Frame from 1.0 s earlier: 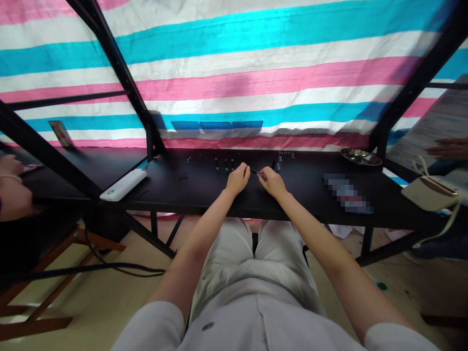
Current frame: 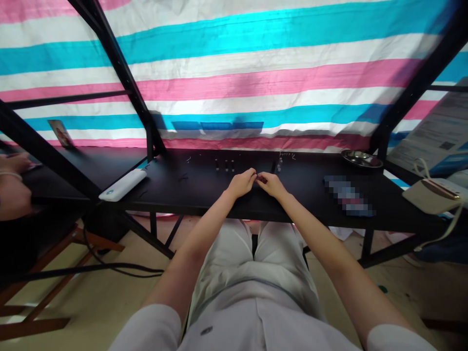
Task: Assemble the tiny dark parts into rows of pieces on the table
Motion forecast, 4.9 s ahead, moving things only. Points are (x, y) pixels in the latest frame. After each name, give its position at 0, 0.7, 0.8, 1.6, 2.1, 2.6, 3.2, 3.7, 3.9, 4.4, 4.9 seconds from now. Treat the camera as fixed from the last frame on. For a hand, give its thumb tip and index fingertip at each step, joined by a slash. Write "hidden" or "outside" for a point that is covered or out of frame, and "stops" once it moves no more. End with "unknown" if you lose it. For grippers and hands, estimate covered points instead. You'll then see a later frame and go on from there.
small dark part with shiny tip: (257, 178) (275, 170) (275, 171) (280, 171) (279, 171) (280, 167) stops
small dark part with shiny tip: (233, 166) (233, 166) (233, 166) (233, 166) (233, 166) hidden hidden (233, 165) (234, 165) (239, 164) (244, 165)
left hand: (255, 176)/(256, 176) (253, 176)/(254, 176) (252, 175)/(253, 176) (252, 175)/(253, 176) (249, 173)/(251, 174) (234, 171)/(230, 158) (235, 171)/(232, 160) (234, 171)/(236, 169) (236, 171)/(236, 168) (241, 171)/(237, 168) (242, 170)/(242, 169)
right hand: (256, 181)/(256, 180) (275, 171)/(275, 173) (274, 172)/(275, 172) (278, 173)/(280, 173) (277, 173)/(280, 173) (283, 172)/(286, 167) (278, 171)/(279, 168) (276, 171)/(276, 169) (275, 171)/(274, 168) (273, 172)/(271, 169) (271, 173)/(269, 170)

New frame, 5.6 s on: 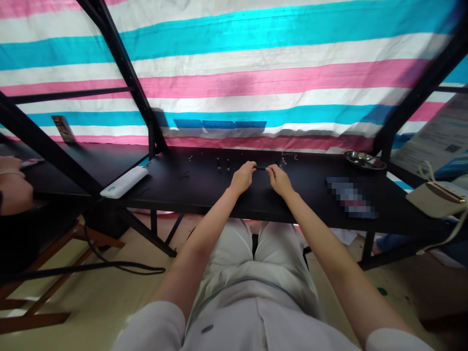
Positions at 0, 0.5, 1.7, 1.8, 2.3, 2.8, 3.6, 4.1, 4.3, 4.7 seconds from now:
small dark part with shiny tip: (260, 169) (259, 168) (260, 174) (261, 176) (263, 176) (276, 172) (277, 172) stops
left hand: (254, 170)/(257, 167) (252, 169)/(255, 165) (254, 175)/(258, 173) (256, 176)/(260, 175) (260, 179)/(263, 175) (256, 177)/(260, 174) stops
right hand: (268, 170)/(266, 172) (267, 171)/(264, 167) (265, 178)/(264, 178) (263, 179)/(262, 178) (264, 179)/(264, 181) (275, 174)/(276, 176) (275, 175)/(277, 177) (279, 176)/(283, 175) stops

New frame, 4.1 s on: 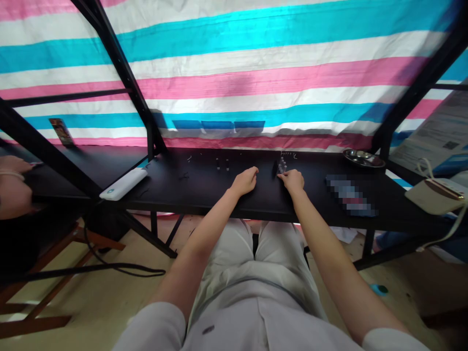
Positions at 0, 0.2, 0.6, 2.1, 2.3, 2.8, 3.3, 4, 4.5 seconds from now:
small dark part with shiny tip: (227, 164) (227, 164) (227, 164) (229, 165) (231, 164) (254, 169) stops
left hand: (255, 177)/(259, 174) (255, 177)/(259, 174) (254, 176)/(258, 173) (235, 166)/(230, 160) (234, 162)/(235, 162) (252, 168)/(253, 167) (255, 170)/(255, 169) (254, 166)/(252, 170) (253, 165)/(251, 171)
right hand: (278, 175)/(282, 175) (278, 175)/(282, 174) (278, 175)/(282, 175) (286, 169)/(288, 166) (288, 167)/(290, 164) (269, 170)/(266, 167) (261, 174)/(260, 173) stops

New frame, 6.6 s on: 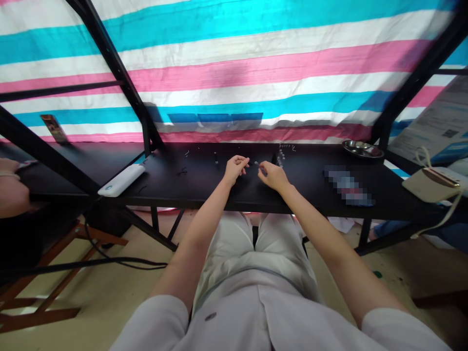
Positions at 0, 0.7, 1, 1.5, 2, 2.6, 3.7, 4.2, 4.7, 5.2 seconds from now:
small dark part with shiny tip: (255, 164) (258, 171) (275, 168) (275, 167) (278, 169) (280, 169) (282, 166) stops
small dark part with shiny tip: (216, 158) (216, 158) (216, 158) (216, 158) (216, 158) (216, 158) (216, 158) (216, 159) (219, 156) (229, 158)
left hand: (250, 158)/(246, 161) (258, 167)/(254, 168) (253, 166)/(250, 170) (252, 167)/(250, 172) (252, 167)/(249, 173) (251, 167)/(249, 173) (226, 161)/(211, 154) (228, 161)/(214, 155) (229, 164)/(222, 154) (231, 165)/(232, 164)
right hand: (260, 171)/(259, 169) (258, 176)/(259, 177) (273, 170)/(274, 171) (274, 169)/(275, 171) (275, 171)/(279, 172) (277, 170)/(282, 170) (289, 165)/(289, 162) stops

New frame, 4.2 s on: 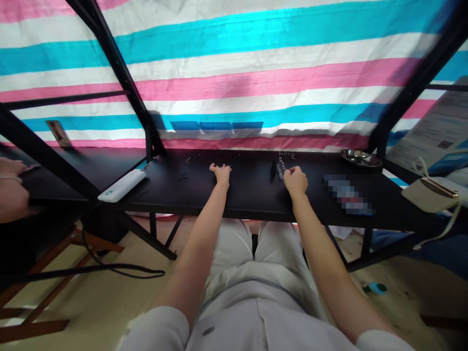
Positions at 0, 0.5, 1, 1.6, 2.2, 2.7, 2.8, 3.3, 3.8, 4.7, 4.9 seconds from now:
small dark part with shiny tip: (216, 166) (220, 164) (229, 165) (246, 164) (251, 172) (255, 176) (255, 176) (254, 175) (255, 175) (254, 174) (255, 171)
left hand: (228, 167)/(215, 162) (230, 171)/(223, 161) (232, 171)/(233, 171) (246, 170)/(245, 163) (257, 177)/(253, 171) (255, 171)/(252, 173) (255, 171)/(252, 173) (253, 168)/(248, 175) (252, 167)/(246, 176) (255, 171)/(252, 174) (249, 166)/(245, 171)
right hand: (289, 172)/(290, 172) (290, 172)/(289, 172) (290, 172)/(289, 171) (266, 178)/(261, 172) (256, 181)/(253, 174) (259, 177)/(257, 176) (258, 177)/(258, 177) (257, 177)/(258, 178) (258, 177)/(260, 180) (258, 178)/(258, 179) (260, 176)/(259, 176)

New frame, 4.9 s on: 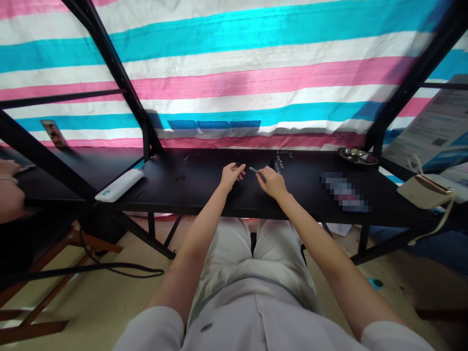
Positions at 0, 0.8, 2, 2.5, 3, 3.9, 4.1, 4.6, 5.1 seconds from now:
small dark part with shiny tip: (253, 170) (281, 175) (279, 178) (279, 178) (280, 178) hidden hidden hidden hidden
left hand: (247, 164)/(243, 170) (266, 180)/(266, 178) (272, 180)/(266, 175) (271, 178)/(272, 172) (271, 177)/(270, 174) (263, 166)/(262, 165) stops
right hand: (258, 175)/(257, 174) (282, 174)/(282, 176) (278, 179)/(281, 179) (278, 179)/(281, 179) (279, 179)/(281, 180) (271, 178)/(270, 178) stops

